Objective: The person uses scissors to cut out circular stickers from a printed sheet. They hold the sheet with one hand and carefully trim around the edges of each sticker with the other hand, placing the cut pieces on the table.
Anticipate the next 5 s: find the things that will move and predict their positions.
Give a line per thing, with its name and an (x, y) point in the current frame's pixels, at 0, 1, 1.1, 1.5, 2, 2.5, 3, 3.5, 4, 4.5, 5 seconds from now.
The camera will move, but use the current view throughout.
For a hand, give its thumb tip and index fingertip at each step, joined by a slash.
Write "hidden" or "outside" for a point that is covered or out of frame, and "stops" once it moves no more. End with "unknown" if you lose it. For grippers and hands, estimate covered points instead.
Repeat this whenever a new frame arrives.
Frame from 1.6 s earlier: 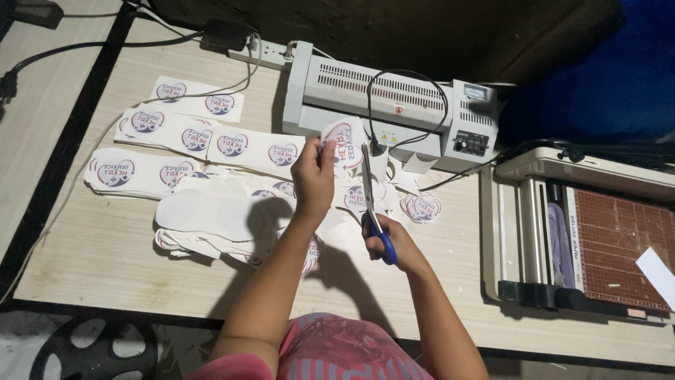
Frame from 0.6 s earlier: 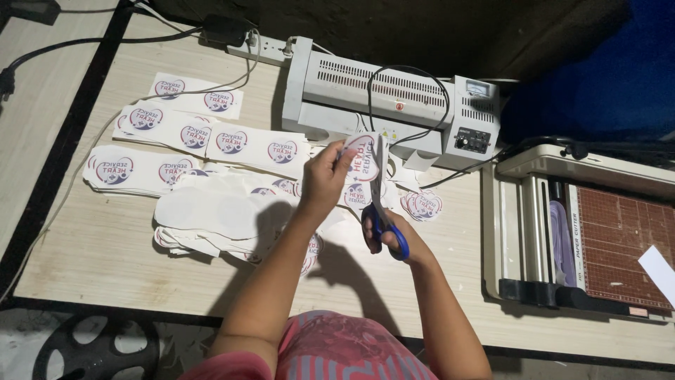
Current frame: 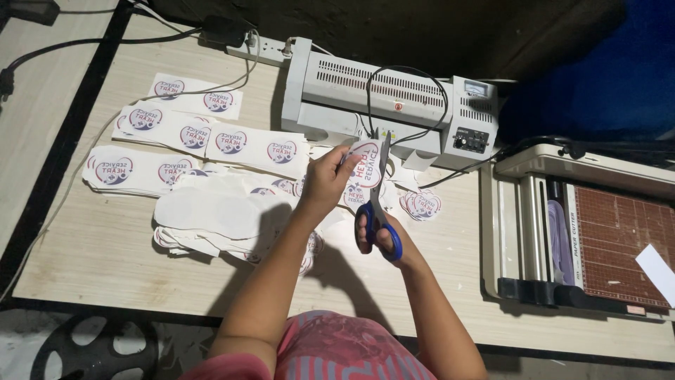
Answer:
blue-handled scissors: (376, 205) (386, 204) (388, 204) (388, 205) (397, 207) (393, 207) (395, 205) (394, 204) (426, 183) (465, 198) (454, 190)
round Heart Service sticker: (365, 165) (364, 167) (365, 168) (357, 166) (354, 169) (357, 157) (359, 161) (352, 159) (399, 205) (437, 199) (427, 196)
left hand: (358, 157)/(356, 150) (353, 156)/(351, 145) (355, 158)/(355, 147) (347, 151)/(352, 140) (346, 153)/(353, 141) (363, 158)/(365, 157) (368, 166)/(367, 161) (352, 162)/(357, 156) (391, 196)/(407, 182) (428, 214)/(437, 204) (424, 214)/(430, 205)
right hand: (386, 234)/(362, 225) (390, 237)/(379, 227) (393, 236)/(380, 225) (379, 235)/(384, 227) (391, 241)/(397, 230) (392, 241)/(389, 227) (391, 234)/(392, 225) (395, 232)/(388, 226) (407, 195)/(416, 192) (451, 196)/(456, 198) (450, 203)/(457, 196)

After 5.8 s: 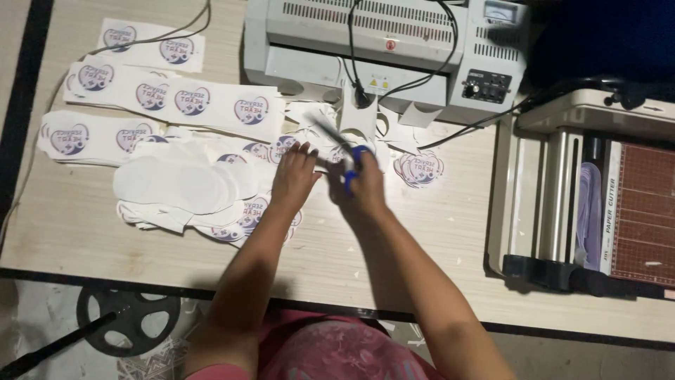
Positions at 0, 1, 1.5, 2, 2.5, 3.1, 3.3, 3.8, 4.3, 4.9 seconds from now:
blue-handled scissors: (349, 152) (329, 162) (331, 160) (390, 177) (382, 161) (460, 169) (444, 175) (331, 226) (335, 219) (336, 218)
printed sticker strip trimmed to a round sticker: (314, 152) (320, 159) (325, 162) (345, 168) (345, 177) (384, 145) (378, 128) (356, 114) (354, 129) (337, 132)
left hand: (319, 176)/(316, 152) (307, 176)/(306, 172) (302, 169)/(306, 170) (303, 175)/(308, 167) (318, 179)/(319, 181) (324, 162)/(332, 150) (318, 152)/(322, 138) (299, 142)/(306, 126) (302, 150)/(313, 129) (305, 147)/(313, 130)
right hand: (351, 165)/(354, 157) (339, 181)/(342, 171) (334, 180)/(338, 171) (376, 172)/(367, 181) (356, 182)/(359, 181) (424, 163)/(437, 165) (419, 178)/(419, 174) (329, 282)/(320, 231) (330, 276)/(324, 228) (322, 253)/(329, 235)

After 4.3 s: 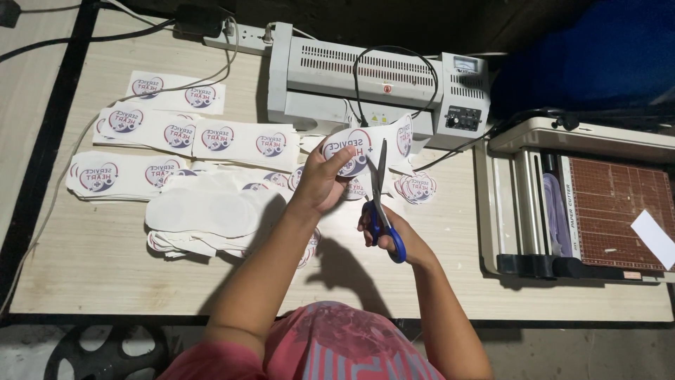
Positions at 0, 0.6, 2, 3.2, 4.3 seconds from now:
printed sticker strip trimmed to a round sticker: (364, 149) (349, 154) (349, 154) stops
paper piece with one heart sticker: hidden (406, 143) (399, 171) stops
left hand: (351, 150)/(355, 135) (349, 150)/(351, 139) (350, 152)/(350, 143) (357, 156)/(355, 147) (358, 155)/(358, 153)
right hand: (385, 245)/(362, 220) (368, 236)/(364, 228) (374, 238)/(354, 219) stops

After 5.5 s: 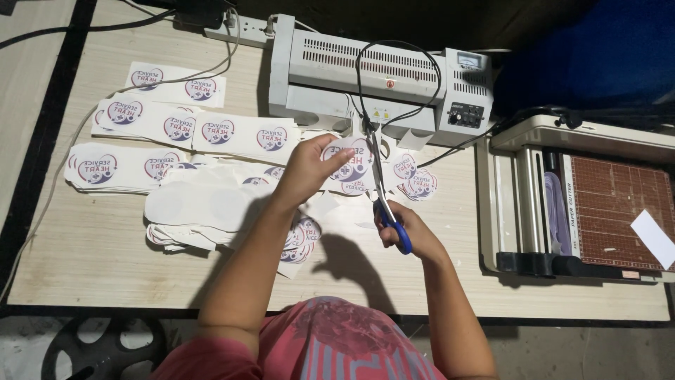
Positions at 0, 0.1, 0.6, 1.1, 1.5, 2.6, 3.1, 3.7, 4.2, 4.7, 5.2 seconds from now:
printed sticker strip trimmed to a round sticker: (347, 160) (348, 163) (342, 157) (345, 155) (356, 139) (362, 139) (367, 143) (376, 151) (369, 149) (367, 147) (362, 147)
left hand: (352, 153)/(352, 150) (355, 156)/(353, 155) (348, 150)/(346, 147) (350, 149)/(348, 135) (351, 152)/(354, 154) (360, 144)/(361, 148) (365, 147)/(367, 144) (374, 156)/(371, 165) (364, 152)/(366, 152) (359, 146)/(357, 159) (352, 141)/(354, 140)
right hand: (380, 235)/(379, 222) (386, 237)/(379, 221) (378, 237)/(379, 221) (379, 235)/(381, 222) (381, 223)/(381, 216) (389, 221)/(388, 214) (395, 226)/(384, 216) (401, 222)/(373, 214) (384, 220)/(376, 212) (379, 221)/(375, 213) (379, 225)/(374, 215)

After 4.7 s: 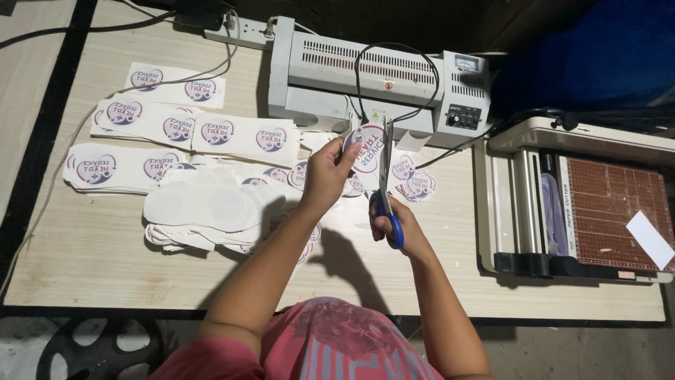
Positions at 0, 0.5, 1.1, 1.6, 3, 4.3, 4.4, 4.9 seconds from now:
printed sticker strip trimmed to a round sticker: (366, 148) (361, 148) (353, 150) (348, 146) (358, 150) (359, 154) stops
left hand: (358, 146)/(356, 160) (351, 141)/(353, 141) (346, 137)/(349, 137) (341, 135)/(341, 125) (362, 159)/(364, 165) (358, 157)/(359, 160) (359, 158)/(360, 158) (358, 161)/(359, 164)
right hand: (378, 221)/(373, 214) (378, 225)/(372, 215) (379, 227)/(377, 219) (372, 229)/(375, 222) (384, 228)/(379, 216) (393, 231)/(376, 219) (392, 230)/(377, 218) (382, 226)/(380, 218)

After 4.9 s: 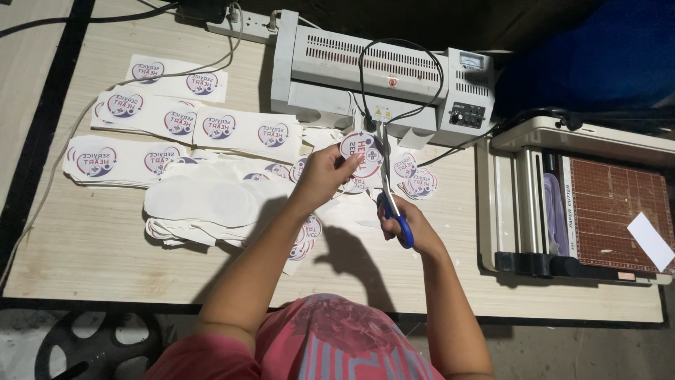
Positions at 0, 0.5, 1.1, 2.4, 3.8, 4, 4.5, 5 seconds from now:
blue-handled scissors: (388, 196) (390, 195) (447, 176) (451, 171) (366, 205) (371, 198) stops
printed sticker strip trimmed to a round sticker: (361, 154) (341, 172) (417, 182) stops
paper piece with one heart sticker: (405, 166) (405, 166) (405, 166) (404, 145) (357, 132) (363, 137) (360, 139) (357, 146)
left hand: (361, 159)/(361, 162) (338, 169)/(335, 167) (406, 184)/(408, 173) (403, 161)/(406, 135) (339, 137)/(338, 138) (345, 143)/(344, 142) (343, 143)/(341, 139) (345, 150)/(345, 148)
right hand: (384, 224)/(381, 216) (377, 221)/(383, 209) (431, 181)/(439, 183) (434, 179)/(444, 181) (364, 240)/(348, 215) (372, 234)/(355, 211) (363, 228)/(358, 217) (361, 221)/(361, 216)

